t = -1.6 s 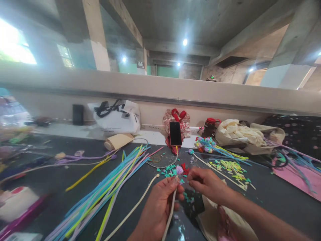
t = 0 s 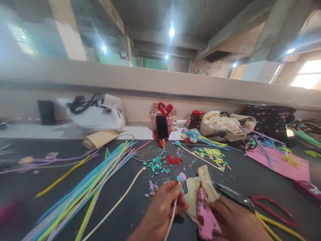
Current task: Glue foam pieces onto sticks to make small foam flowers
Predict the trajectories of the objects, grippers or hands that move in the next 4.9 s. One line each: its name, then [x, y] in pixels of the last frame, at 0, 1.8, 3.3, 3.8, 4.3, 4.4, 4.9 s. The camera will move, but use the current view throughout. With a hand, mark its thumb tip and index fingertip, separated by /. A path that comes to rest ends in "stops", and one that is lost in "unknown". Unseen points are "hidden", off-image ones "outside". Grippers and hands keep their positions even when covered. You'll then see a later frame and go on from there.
cream stick with purple foam flower: [175, 204] [176, 201] [176, 200] [174, 199] [177, 197] stops
pink hot glue gun: [206, 216] [210, 198] hidden [214, 194] [196, 212] stops
right hand: [218, 235]/[209, 215] [191, 191]/[188, 200] unknown

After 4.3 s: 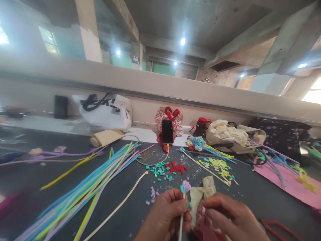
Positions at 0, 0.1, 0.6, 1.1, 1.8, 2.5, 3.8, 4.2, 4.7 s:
cream stick with purple foam flower: [183, 210] [182, 209] [181, 209] [181, 210] [181, 210] [183, 220] [182, 221] [180, 212] [193, 214]
left hand: [192, 204]/[185, 204] [191, 202]/[185, 202] [189, 199]/[184, 201] [192, 202]/[185, 204] [190, 203]/[185, 204] [190, 214]/[190, 222] [191, 218]/[191, 223] [189, 203]/[185, 207] [200, 210]/[193, 216]
right hand: [205, 214]/[201, 215] [195, 207]/[193, 212] [194, 206]/[193, 213] [190, 206]/[193, 213] [194, 205]/[190, 207] [201, 199]/[202, 208] [193, 199]/[200, 212] [208, 190]/[199, 188] [203, 224]/[191, 204]

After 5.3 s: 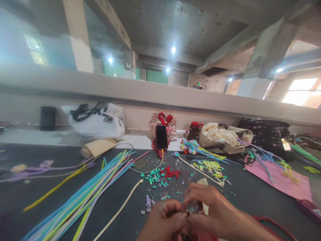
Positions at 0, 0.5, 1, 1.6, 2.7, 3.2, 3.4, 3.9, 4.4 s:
cream stick with purple foam flower: [186, 218] [165, 197] [158, 191] [156, 194] [158, 203] [155, 205] [152, 212] [91, 208] [136, 218]
left hand: [192, 215]/[186, 224] [167, 191]/[169, 194] [156, 181]/[160, 183] [156, 179]/[159, 181] [164, 186]/[166, 190] [160, 187]/[164, 193] [156, 195]/[155, 201] [96, 167]/[93, 164] [144, 180]/[147, 183]
right hand: [194, 220]/[185, 216] [187, 210]/[181, 208] [163, 190]/[162, 189] [169, 177]/[175, 182] [175, 171]/[171, 168] [149, 230]/[151, 239] outside [197, 220]/[196, 230] [183, 181]/[187, 188]

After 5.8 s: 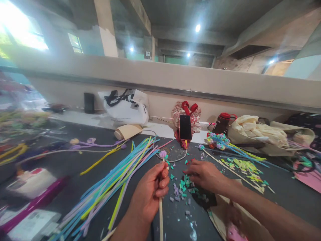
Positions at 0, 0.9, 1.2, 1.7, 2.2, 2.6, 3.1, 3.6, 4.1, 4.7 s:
cream stick with purple foam flower: [161, 193] [165, 192] [165, 190] [169, 190] [171, 194] [171, 196] [181, 194] [193, 191] [193, 191] [194, 185]
left hand: [163, 164]/[166, 166] [168, 168]/[172, 170] [169, 168]/[172, 170] [173, 171]/[176, 174] [177, 170]/[180, 175] [177, 171]/[180, 175] [185, 178]/[187, 183] [199, 178]/[195, 187] [197, 178]/[194, 191] [198, 173]/[199, 182]
right hand: [192, 176]/[185, 175] [197, 174]/[194, 179] [196, 185]/[194, 189] [194, 175]/[192, 178] [194, 187]/[190, 188] [201, 180]/[198, 181] [202, 182]/[202, 184] [207, 183]/[207, 184] [202, 186]/[198, 188] [202, 174]/[197, 174]

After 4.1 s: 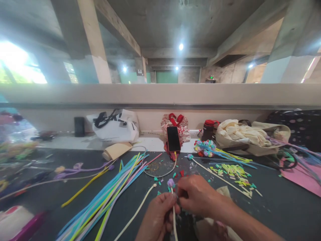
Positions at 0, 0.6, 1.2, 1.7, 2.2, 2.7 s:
left hand: [177, 194]/[176, 208] [178, 187]/[178, 197] [174, 185]/[175, 199] [176, 185]/[177, 195] [178, 191]/[179, 206] [176, 190]/[176, 204]
right hand: [184, 201]/[181, 204] [182, 188]/[177, 188] [177, 189]/[175, 192] [184, 185]/[182, 189] [184, 193]/[179, 194] [180, 192]/[180, 195]

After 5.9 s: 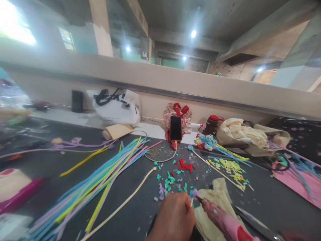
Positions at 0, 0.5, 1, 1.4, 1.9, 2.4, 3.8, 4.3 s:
cream stick with purple foam flower: hidden [191, 202] [192, 202] [191, 203] [187, 190] [196, 206] [196, 212] [196, 211]
pink hot glue gun: [225, 222] [222, 221] [223, 221] [221, 223] [227, 221] [218, 237] stops
right hand: [199, 205]/[196, 215] [207, 204]/[195, 210] [200, 202]/[195, 210] [199, 207]/[193, 215] [218, 215]/[206, 212] [223, 228]/[218, 225] [208, 204]/[208, 212] [206, 203]/[206, 214]

